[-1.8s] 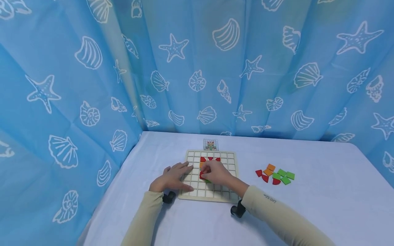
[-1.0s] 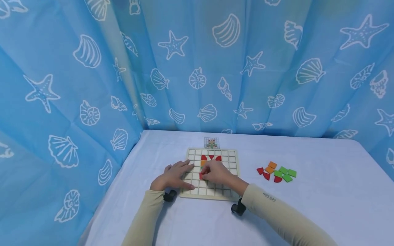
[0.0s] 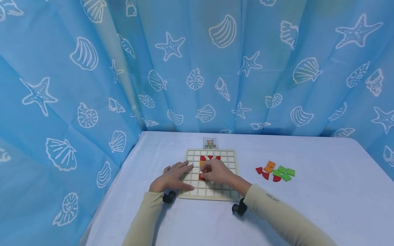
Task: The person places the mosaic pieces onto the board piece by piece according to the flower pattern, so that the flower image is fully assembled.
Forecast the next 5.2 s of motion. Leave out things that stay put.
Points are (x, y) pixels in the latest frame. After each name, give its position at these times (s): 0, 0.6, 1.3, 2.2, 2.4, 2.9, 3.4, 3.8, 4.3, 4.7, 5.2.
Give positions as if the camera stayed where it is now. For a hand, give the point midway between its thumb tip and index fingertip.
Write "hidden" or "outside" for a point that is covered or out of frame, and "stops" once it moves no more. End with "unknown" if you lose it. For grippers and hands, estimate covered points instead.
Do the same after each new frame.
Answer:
green square tile: (291, 172) (291, 172) (291, 172) (291, 172) (291, 172) (290, 171) (289, 169) (290, 169) (291, 167) (291, 169) (295, 165)
right hand: (204, 172) (213, 165) (235, 161) (279, 162) (284, 164) (289, 170) (288, 168) (288, 168) (289, 166) (290, 165) (294, 162)

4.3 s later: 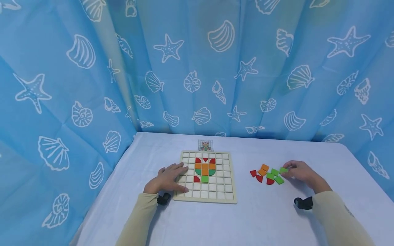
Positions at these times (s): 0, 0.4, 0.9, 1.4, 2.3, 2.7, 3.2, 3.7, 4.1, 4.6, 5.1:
green square tile: (284, 170) (285, 171) (288, 168) (272, 150) (218, 154) (201, 162) (191, 171) (190, 175) (189, 177) stops
right hand: (282, 169) (283, 168) (287, 165) (271, 148) (221, 152) (204, 159) (194, 168) (192, 171) (193, 173) stops

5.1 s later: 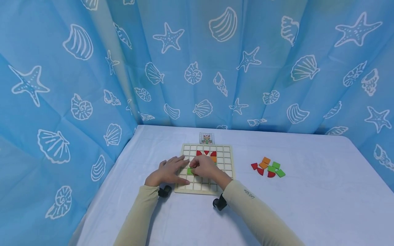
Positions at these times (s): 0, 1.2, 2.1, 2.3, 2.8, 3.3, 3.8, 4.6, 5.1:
red quarter-circle tile: (254, 166) (254, 166) (254, 166) (254, 166) (254, 166) (255, 165) (256, 166) (255, 165) (246, 163)
right hand: (193, 167) (214, 155) (244, 154) (249, 157) (255, 163) (253, 166) (254, 166) (253, 165) (246, 163)

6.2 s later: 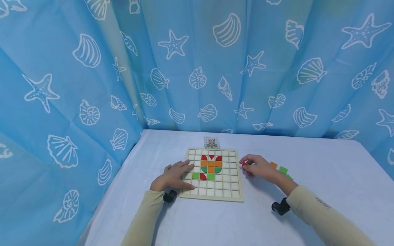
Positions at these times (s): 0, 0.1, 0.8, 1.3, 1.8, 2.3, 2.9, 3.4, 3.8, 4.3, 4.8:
red quarter-circle tile: (245, 165) (243, 167) (228, 168) (219, 174) (219, 177) stops
right hand: (242, 164) (241, 164) (230, 166) (221, 170) (220, 173) (220, 174) (221, 174) (221, 174) (221, 176) (221, 173) (237, 163)

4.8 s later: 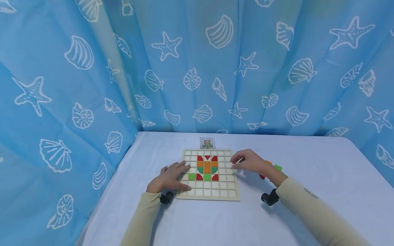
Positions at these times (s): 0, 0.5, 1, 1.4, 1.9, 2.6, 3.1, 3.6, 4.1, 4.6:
green square tile: (278, 168) (278, 168) (277, 167) (277, 167) (276, 165) (277, 164) (263, 156) (240, 160) (231, 165) (224, 173)
right hand: (233, 162) (260, 160) (274, 163) (276, 165) (275, 164) (276, 163) (263, 155) (242, 158) (231, 163) (224, 169)

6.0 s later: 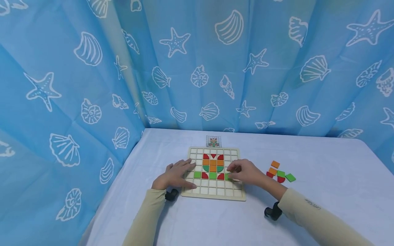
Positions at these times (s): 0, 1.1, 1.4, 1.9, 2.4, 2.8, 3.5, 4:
green square tile: (291, 178) (291, 178) (291, 178) (291, 178) (285, 176) (282, 171) (254, 160) (224, 169)
right hand: (229, 172) (282, 172) (293, 174) (286, 174) (282, 176) (280, 170) (254, 158) (227, 166)

